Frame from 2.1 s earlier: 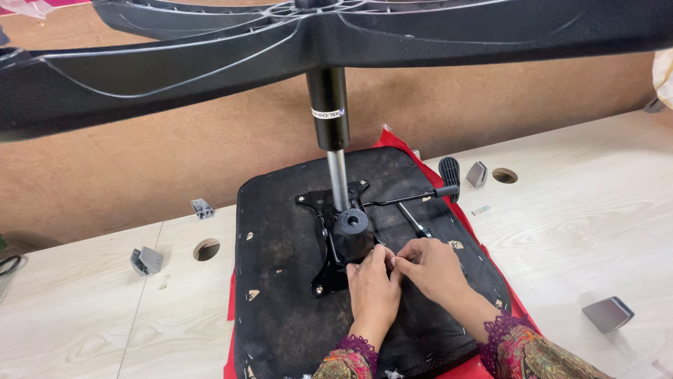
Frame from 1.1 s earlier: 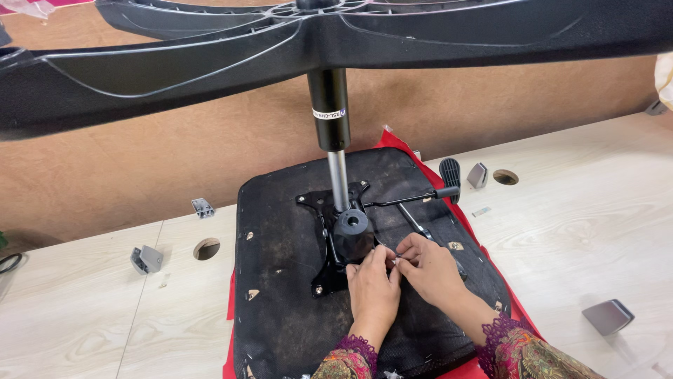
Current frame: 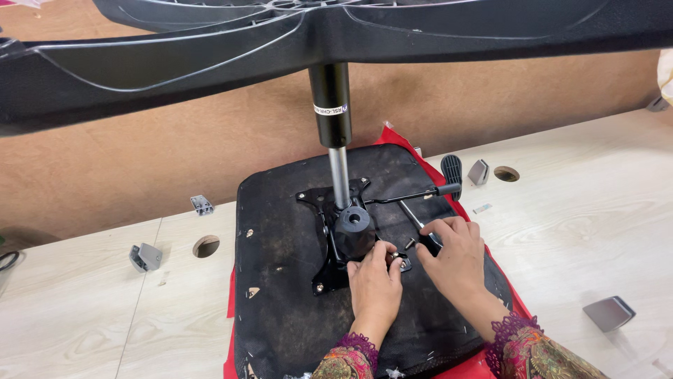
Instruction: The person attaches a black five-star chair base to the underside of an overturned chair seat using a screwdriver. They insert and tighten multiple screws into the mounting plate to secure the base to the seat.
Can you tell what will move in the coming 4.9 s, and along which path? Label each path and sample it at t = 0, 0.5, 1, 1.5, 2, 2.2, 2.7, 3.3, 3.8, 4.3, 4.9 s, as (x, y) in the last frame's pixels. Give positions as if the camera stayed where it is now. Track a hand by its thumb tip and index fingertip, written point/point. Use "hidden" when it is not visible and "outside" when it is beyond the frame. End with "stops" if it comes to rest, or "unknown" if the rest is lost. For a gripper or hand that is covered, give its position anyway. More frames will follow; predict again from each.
black-handled screwdriver: (430, 239) (430, 238) (439, 237) (502, 210) (500, 204) (485, 241) (470, 301) (472, 299) (514, 254) (570, 201) (568, 210)
small silver screw: (396, 255) (397, 258) (395, 258) (400, 262) (398, 257) (398, 261) (396, 262) (401, 271) (432, 281) (496, 296) (499, 296)
left hand: (400, 260)/(393, 254) (401, 262)/(392, 258) (400, 260)/(391, 257) (402, 265)/(394, 261) (401, 262)/(394, 258) (402, 264)/(394, 260) (401, 264)/(393, 258) (405, 275)/(400, 267) (435, 284)/(429, 276) (498, 301)/(490, 293) (498, 299)/(493, 291)
right hand: (420, 247)/(427, 234) (432, 261)/(430, 243) (447, 255)/(458, 241) (513, 187)/(543, 176) (508, 160)/(518, 154) (478, 189)/(481, 189) (442, 249)/(442, 257) (445, 246)/(443, 248) (519, 200)/(524, 200) (583, 167)/(593, 146) (584, 177)/(597, 154)

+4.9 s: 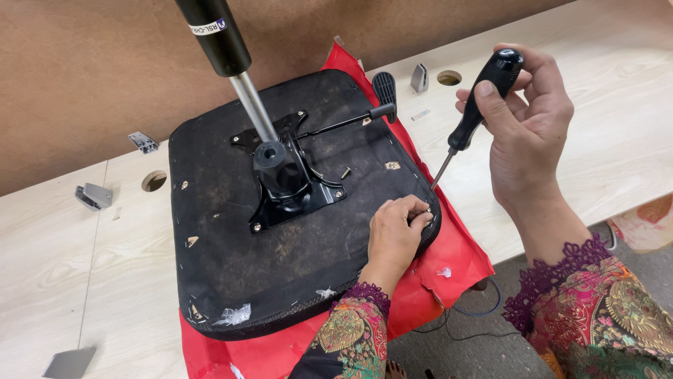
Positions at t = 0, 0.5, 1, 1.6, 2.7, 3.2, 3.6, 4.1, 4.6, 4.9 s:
black-handled screwdriver: (470, 121) (461, 133) (454, 149) (438, 155) (433, 163) stops
right hand: (483, 84)/(497, 56) (469, 99)/(482, 67) (454, 124)/(467, 90) (428, 134)/(442, 97) (421, 151)/(434, 111) (425, 151)/(437, 108) (433, 145)/(438, 107) (418, 143)/(431, 110) (430, 136)/(425, 107) (419, 137)/(431, 113)

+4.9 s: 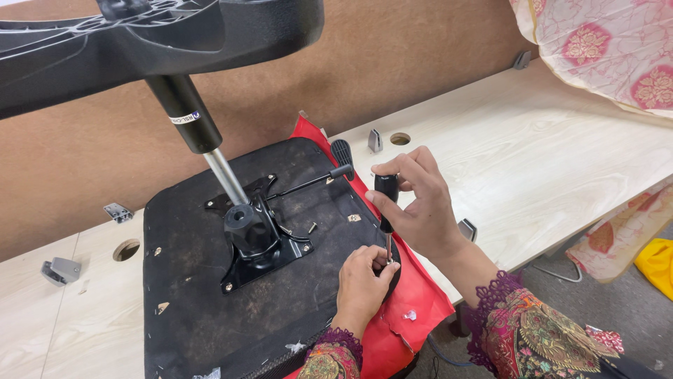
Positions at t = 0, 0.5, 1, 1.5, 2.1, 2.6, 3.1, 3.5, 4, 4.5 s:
right hand: (370, 193)/(376, 173) (383, 198)/(370, 172) (369, 201)/(359, 173) (376, 203)/(368, 179) (360, 203)/(366, 177) (369, 202)/(368, 176) (372, 195)/(361, 173) (362, 199)/(371, 178) (376, 193)/(369, 174) (376, 199)/(370, 180)

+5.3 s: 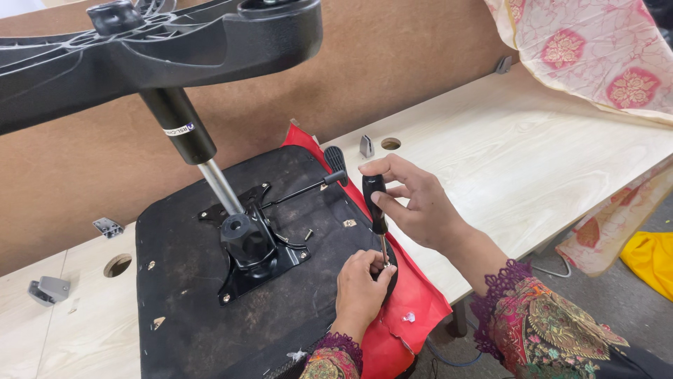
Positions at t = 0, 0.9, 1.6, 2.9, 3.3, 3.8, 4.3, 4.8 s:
right hand: (374, 197)/(363, 175) (361, 208)/(365, 184) (358, 208)/(372, 182) (355, 209)/(365, 187) (375, 198)/(368, 179) (367, 205)/(371, 186) (363, 202)/(368, 183) (368, 199)/(357, 184)

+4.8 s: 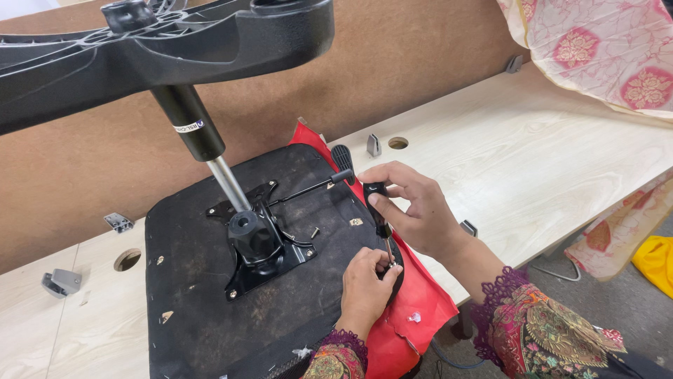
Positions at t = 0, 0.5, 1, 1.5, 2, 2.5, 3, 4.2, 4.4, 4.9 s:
right hand: (374, 198)/(363, 182) (374, 204)/(368, 186) (364, 205)/(366, 186) (372, 200)/(379, 180) (368, 214)/(359, 188) (363, 210)/(368, 188) (364, 205)/(373, 187) (378, 196)/(375, 179) (365, 204)/(369, 186) (380, 195)/(374, 177)

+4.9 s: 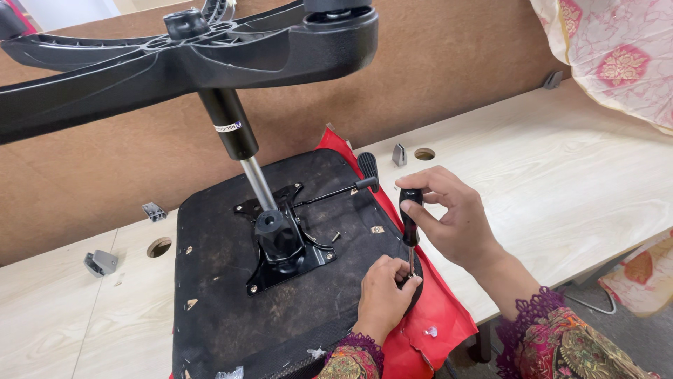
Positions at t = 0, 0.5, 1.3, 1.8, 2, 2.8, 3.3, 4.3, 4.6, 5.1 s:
right hand: (406, 204)/(401, 186) (401, 211)/(399, 193) (406, 205)/(400, 191) (407, 212)/(402, 195) (405, 209)/(397, 190) (388, 211)/(388, 198) (398, 212)/(394, 194) (405, 200)/(401, 188) (395, 207)/(404, 191) (394, 210)/(391, 195)

